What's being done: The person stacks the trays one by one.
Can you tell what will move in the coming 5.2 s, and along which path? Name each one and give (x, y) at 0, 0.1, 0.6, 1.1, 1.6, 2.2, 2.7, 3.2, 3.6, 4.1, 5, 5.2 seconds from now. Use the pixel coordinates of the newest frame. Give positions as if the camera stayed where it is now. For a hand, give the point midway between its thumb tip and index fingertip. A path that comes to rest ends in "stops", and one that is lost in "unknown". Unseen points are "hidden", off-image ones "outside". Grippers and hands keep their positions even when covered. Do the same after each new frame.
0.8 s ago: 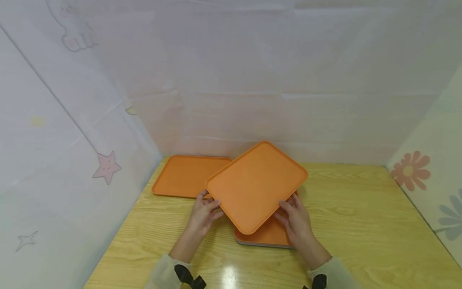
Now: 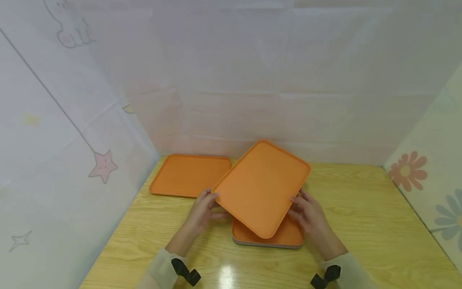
orange plastic tray: (262, 186) (262, 189) (264, 201) stops
left hand: (213, 192) (213, 191) (223, 189) (227, 189) (228, 187) (229, 186) (231, 185) (231, 187) (231, 188) (224, 187) (179, 171) (173, 169)

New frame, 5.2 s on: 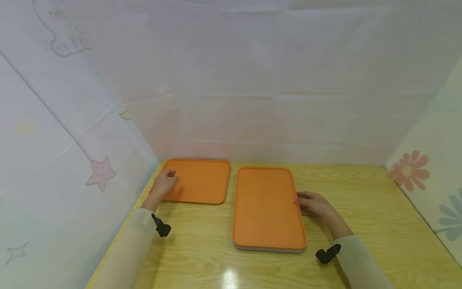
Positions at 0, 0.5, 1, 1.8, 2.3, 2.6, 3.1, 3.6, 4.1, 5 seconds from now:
orange plastic tray: (191, 180) (191, 180) (191, 180) (193, 183) (190, 184) (190, 187) (184, 184) (206, 181) (234, 181) (258, 180)
left hand: (171, 173) (160, 172) (158, 177) (151, 191) (147, 187) (144, 188) (137, 189) (160, 193) (188, 194) (216, 198)
right hand: (289, 197) (290, 197) (289, 197) (290, 197) (290, 197) (289, 197) (294, 195) (284, 195) (271, 198) (275, 193)

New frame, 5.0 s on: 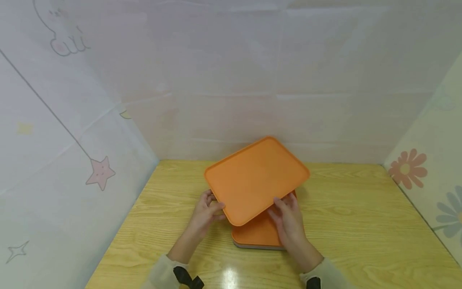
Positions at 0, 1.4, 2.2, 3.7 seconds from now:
orange plastic tray: (256, 179) (263, 198) (265, 201) (267, 198)
left hand: (215, 197) (221, 185) (227, 189) (231, 189)
right hand: (274, 192) (290, 194) (290, 191) (289, 188)

